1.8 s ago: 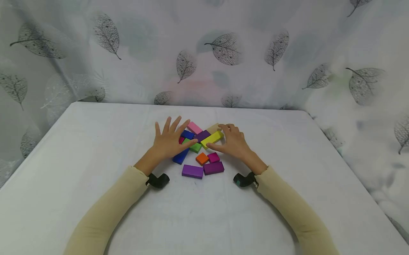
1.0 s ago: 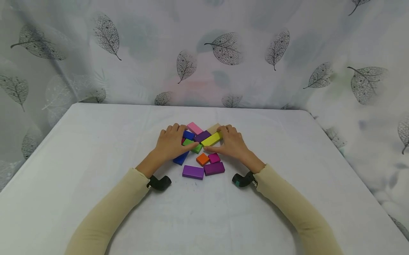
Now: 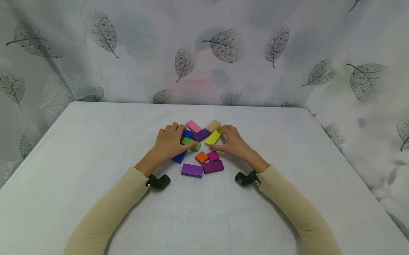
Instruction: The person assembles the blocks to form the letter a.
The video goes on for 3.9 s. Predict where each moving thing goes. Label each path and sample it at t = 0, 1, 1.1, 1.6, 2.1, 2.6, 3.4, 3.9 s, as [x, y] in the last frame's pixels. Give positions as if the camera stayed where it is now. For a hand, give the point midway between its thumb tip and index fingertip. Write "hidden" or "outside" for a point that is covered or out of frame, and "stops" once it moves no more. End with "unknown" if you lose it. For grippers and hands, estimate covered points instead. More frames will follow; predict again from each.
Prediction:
yellow block: [213, 137] [220, 135] stops
left hand: [192, 136] [191, 136] [191, 136] [194, 134] [201, 129] [211, 125] [217, 121] [217, 127]

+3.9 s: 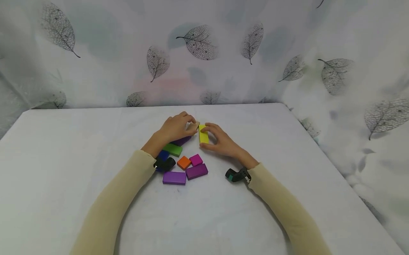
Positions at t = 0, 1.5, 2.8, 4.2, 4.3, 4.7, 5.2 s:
left hand: [197, 128] [189, 124] [190, 124] [186, 134] [186, 135] [185, 137] [182, 139]

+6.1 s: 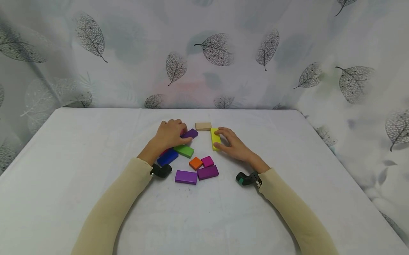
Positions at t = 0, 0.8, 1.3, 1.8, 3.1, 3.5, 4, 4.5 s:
left hand: [190, 137] [188, 133] [188, 131] [187, 129] [188, 129] [189, 127] [190, 127] [196, 128]

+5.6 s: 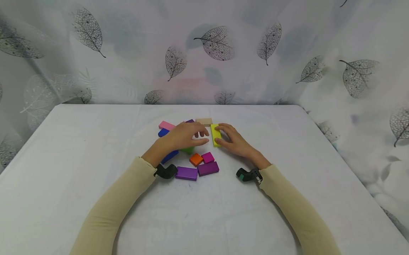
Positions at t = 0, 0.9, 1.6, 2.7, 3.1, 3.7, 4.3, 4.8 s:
magenta square block: [208, 157] [208, 157] [209, 156] [215, 152] [217, 151] stops
left hand: [209, 139] [209, 157] [211, 156] [214, 154] [214, 153] [215, 150] [216, 149] [213, 147]

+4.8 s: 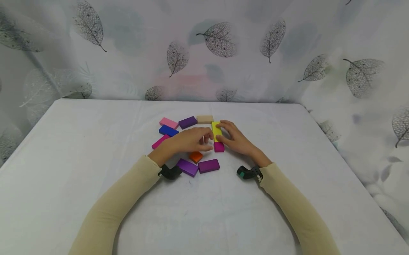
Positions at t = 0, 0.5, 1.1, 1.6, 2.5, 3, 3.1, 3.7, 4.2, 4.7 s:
plum block: [209, 166] [209, 166] [209, 166] [209, 166] [207, 160] [203, 154] [203, 153] [204, 148] stops
left hand: [214, 145] [214, 150] [210, 163] [209, 168] [205, 161] [203, 156] [203, 155] [203, 150] stops

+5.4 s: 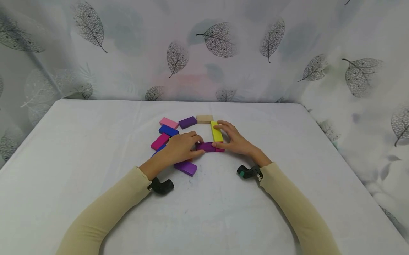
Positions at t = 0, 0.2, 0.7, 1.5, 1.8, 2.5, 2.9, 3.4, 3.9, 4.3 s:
left hand: [205, 148] [204, 147] [200, 146] [185, 152] [180, 150] [183, 147] [186, 149] [188, 149] stops

